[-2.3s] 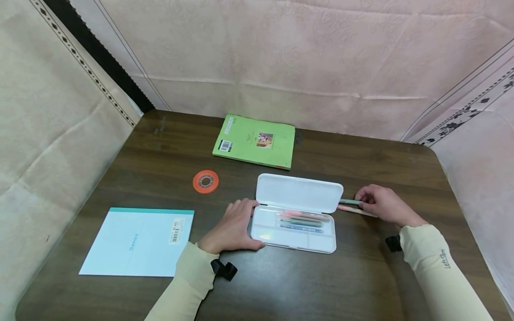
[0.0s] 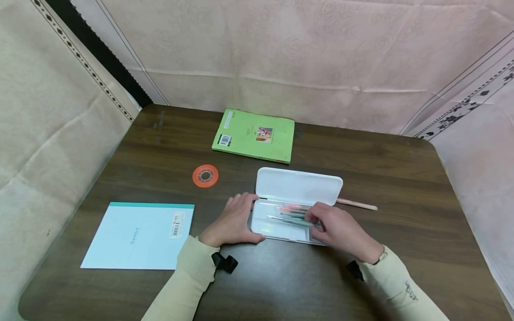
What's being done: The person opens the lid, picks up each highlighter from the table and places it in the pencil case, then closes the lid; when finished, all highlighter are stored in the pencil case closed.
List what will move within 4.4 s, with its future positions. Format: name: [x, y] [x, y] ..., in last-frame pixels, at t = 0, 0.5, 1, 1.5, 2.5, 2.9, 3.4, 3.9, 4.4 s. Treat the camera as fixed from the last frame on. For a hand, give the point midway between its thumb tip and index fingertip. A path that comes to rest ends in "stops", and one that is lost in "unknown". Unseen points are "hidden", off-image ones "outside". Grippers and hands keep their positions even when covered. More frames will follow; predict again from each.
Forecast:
green highlighter: [291, 221] [282, 226] stops
pale pink highlighter: [357, 204] [357, 204] [357, 204] [357, 204] [357, 204] [358, 204] [359, 203] [367, 191] [352, 192]
right hand: [308, 226] [299, 228] [308, 221] [336, 204] [369, 203] [368, 208] [371, 208] [382, 200] [364, 201]

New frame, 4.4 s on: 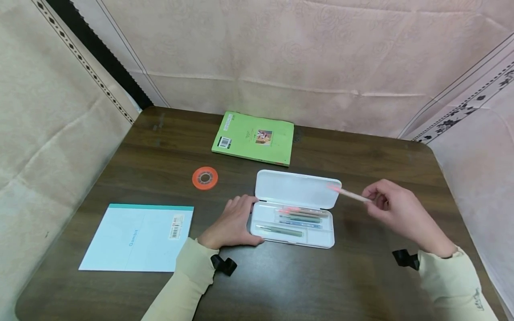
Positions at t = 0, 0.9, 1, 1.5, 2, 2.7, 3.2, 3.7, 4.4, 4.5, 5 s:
pale pink highlighter: [351, 194] [290, 227] stops
white hinged pencil case: [295, 208] [295, 208] [295, 208] [295, 208] [295, 208] [295, 208] [295, 207] [296, 208] [298, 209] [298, 210] [297, 220]
right hand: [363, 203] [307, 231] [304, 230] [303, 226] [320, 212] [343, 187] [339, 185] [340, 185] [344, 190] [344, 191] [344, 210]

